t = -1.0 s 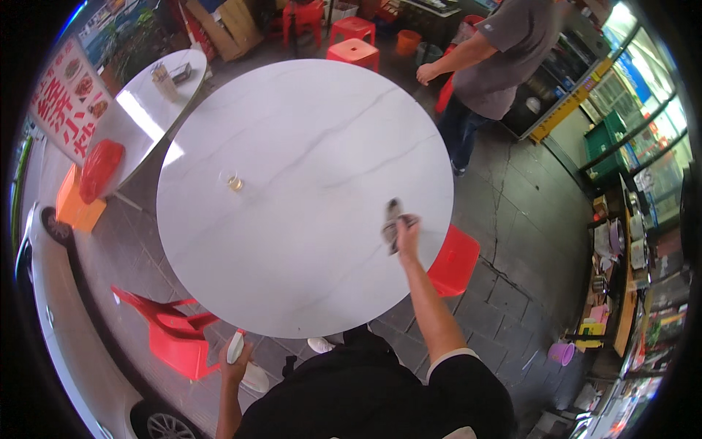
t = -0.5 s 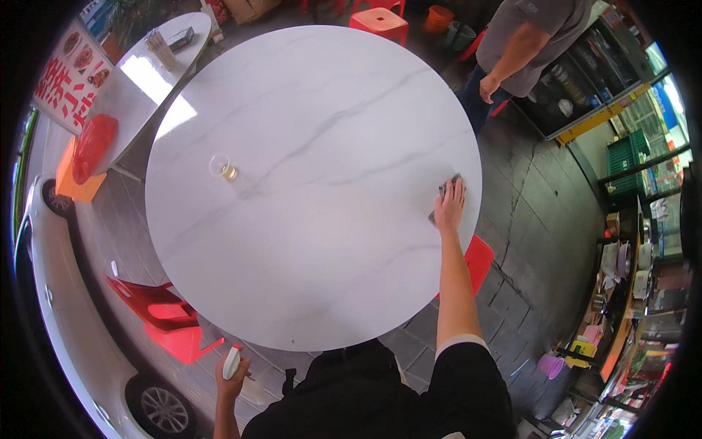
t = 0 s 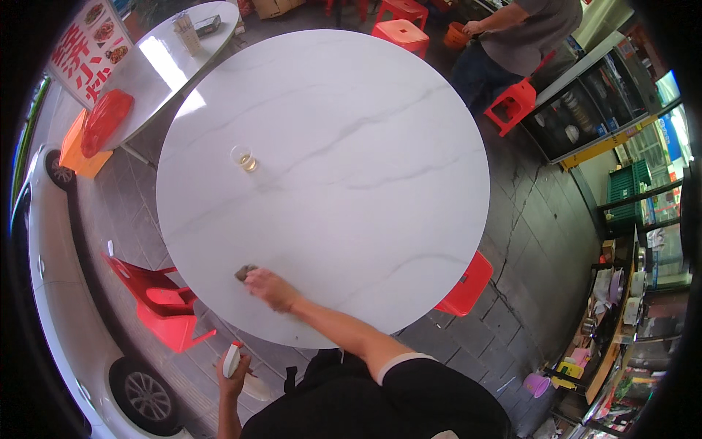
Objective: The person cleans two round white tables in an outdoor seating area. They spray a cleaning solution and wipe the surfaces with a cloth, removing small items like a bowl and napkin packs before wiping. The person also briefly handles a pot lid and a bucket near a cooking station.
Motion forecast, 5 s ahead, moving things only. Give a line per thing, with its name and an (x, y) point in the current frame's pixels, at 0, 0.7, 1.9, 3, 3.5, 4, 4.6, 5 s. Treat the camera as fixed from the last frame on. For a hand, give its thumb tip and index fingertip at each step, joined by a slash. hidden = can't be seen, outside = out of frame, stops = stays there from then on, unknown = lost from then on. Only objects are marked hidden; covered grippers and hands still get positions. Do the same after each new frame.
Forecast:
grey-brown cleaning cloth: (250, 275) (278, 184) (257, 231) stops
white spray bottle with red nozzle: (241, 372) (253, 379) (256, 378) (240, 372) (240, 382) (246, 380) (202, 307) (188, 275)
clear plastic cup: (246, 160) (246, 160) (246, 160) (422, 267) (410, 257) (412, 266) (414, 277) (414, 277)
left hand: (248, 360)/(242, 349) (256, 364)/(252, 356) (259, 362)/(252, 355) (250, 361)/(243, 348) (247, 371)/(237, 359) (249, 366)/(241, 360) (201, 269)/(200, 275) (183, 239)/(183, 242)
right hand: (263, 288)/(254, 282) (287, 202)/(283, 191) (238, 189)/(237, 156) (413, 277)/(427, 254) (406, 268)/(423, 245) (409, 261)/(429, 235) (420, 305)/(439, 286) (407, 342)/(421, 329)

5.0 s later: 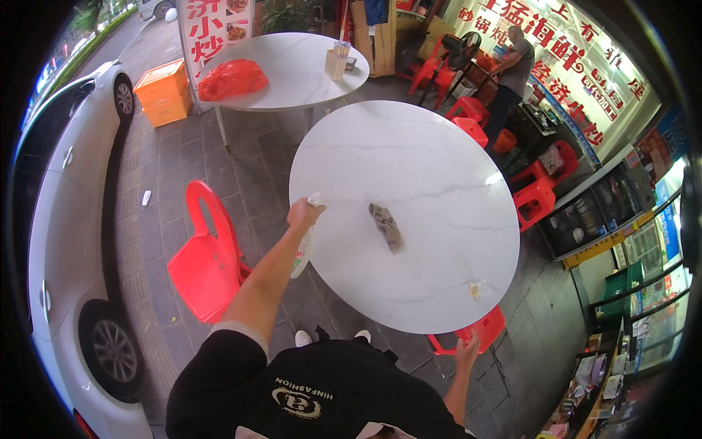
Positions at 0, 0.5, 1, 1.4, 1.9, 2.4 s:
grey-brown cleaning cloth: (386, 227) (386, 227) (386, 227) (384, 222) (379, 220) (390, 290)
white spray bottle with red nozzle: (303, 239) (306, 197) (302, 171) (278, 193) (246, 210) (241, 209)
left hand: (322, 207)/(313, 211) (340, 181)/(331, 183) (321, 149)/(313, 151) (299, 164)/(292, 169) (258, 198)/(253, 199) (250, 199)/(243, 199)
right hand: (461, 340)/(473, 329) (443, 314)/(449, 304) (400, 258)/(403, 246) (384, 250)/(389, 235) (377, 236)/(381, 222) (390, 295)/(407, 290)

